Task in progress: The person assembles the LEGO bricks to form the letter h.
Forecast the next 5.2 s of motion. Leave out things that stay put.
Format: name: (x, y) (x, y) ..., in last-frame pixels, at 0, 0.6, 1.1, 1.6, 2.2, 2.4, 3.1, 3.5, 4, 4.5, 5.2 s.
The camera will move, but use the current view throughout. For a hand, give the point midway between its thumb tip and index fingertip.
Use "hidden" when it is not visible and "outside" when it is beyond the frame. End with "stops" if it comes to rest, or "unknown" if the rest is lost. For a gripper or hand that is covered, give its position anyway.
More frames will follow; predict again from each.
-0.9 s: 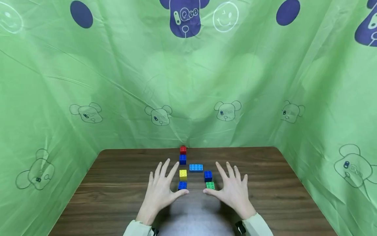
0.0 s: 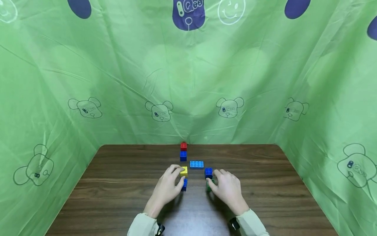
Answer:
dark blue square brick: (184, 185) (184, 184) (191, 191) (191, 194) (190, 194) (190, 194) (190, 197) stops
green square brick: (209, 186) (210, 184) (210, 184) (211, 185) (211, 185) (210, 184) (193, 187) (191, 189) stops
left hand: (183, 175) (183, 185) (191, 192) (191, 195) (190, 196) (190, 197) stops
right hand: (210, 179) (209, 185) (208, 185) (209, 185) (209, 186) (209, 185) (191, 189) (189, 191) stops

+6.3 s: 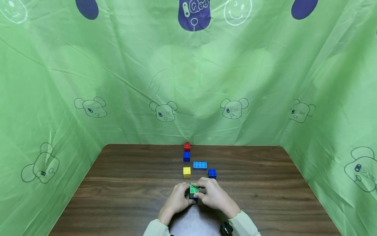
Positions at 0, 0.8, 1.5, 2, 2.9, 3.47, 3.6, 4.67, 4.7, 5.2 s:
dark blue square brick: (194, 199) (193, 204) (161, 189) (161, 185) stops
green square brick: (194, 191) (193, 197) (160, 181) (160, 177) stops
yellow square brick: (187, 172) (187, 172) (187, 172) (187, 172) (187, 172) (187, 172) (187, 172) (203, 192) stops
left hand: (195, 198) (192, 202) (161, 186) (161, 182) (168, 163) (189, 169) (187, 171) (204, 195) stops
right hand: (192, 192) (194, 180) (210, 174) stops

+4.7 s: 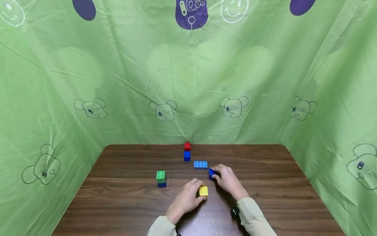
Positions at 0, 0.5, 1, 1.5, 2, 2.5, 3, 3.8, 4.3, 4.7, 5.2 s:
dark blue square brick: (212, 173) (212, 173) (212, 174) (208, 174) (204, 187) stops
right hand: (211, 173) (211, 173) (211, 173) (208, 175) (203, 188) (201, 190) (202, 191) stops

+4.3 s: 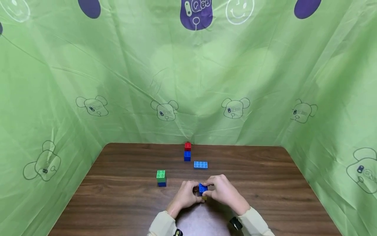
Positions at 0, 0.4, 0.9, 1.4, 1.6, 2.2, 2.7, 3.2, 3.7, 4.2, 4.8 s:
dark blue square brick: (162, 184) (162, 184) (162, 184) (162, 184) (162, 184) (173, 184) (188, 187) (194, 191) (197, 191) stops
green square brick: (161, 176) (161, 176) (161, 176) (161, 176) (161, 176) (172, 175) (188, 178) (193, 182) (197, 182) stops
yellow square brick: (204, 198) (203, 198) (203, 198) (202, 198) (202, 198) (206, 190) (213, 189) stops
dark blue square brick: (203, 189) (203, 189) (203, 189) (203, 189) (203, 189) (208, 181) (215, 180) (214, 182) stops
left hand: (202, 198) (203, 198) (201, 195) (165, 173) (159, 175) (171, 177) (187, 181) (193, 184) (196, 185) stops
right hand: (201, 191) (202, 192) (201, 193) (202, 194) (201, 194) (205, 184) (212, 183) stops

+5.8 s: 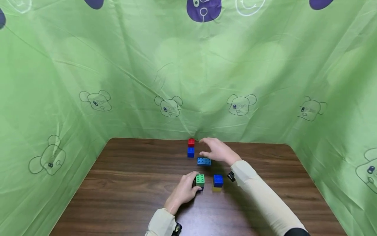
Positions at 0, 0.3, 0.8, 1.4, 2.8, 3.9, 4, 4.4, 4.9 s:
green square brick: (200, 180) (200, 180) (200, 180) (200, 180) (203, 182) (203, 183) (204, 184) stops
light blue long brick: (204, 161) (204, 161) (203, 161) (204, 161) (210, 175) stops
right hand: (199, 149) (200, 156) (203, 163) (202, 163) (209, 178) unknown

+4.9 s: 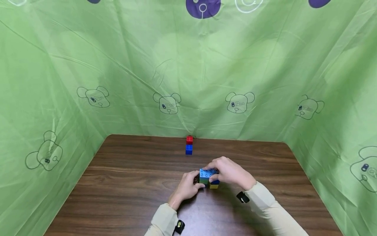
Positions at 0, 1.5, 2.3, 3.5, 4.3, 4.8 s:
dark blue square brick: (215, 182) (215, 182) (215, 182) (215, 182) (218, 177) (226, 179)
light blue long brick: (208, 174) (208, 174) (208, 175) (208, 174) (208, 174) (215, 175)
right hand: (206, 177) (205, 177) (205, 177) (204, 177) (210, 179) (217, 180)

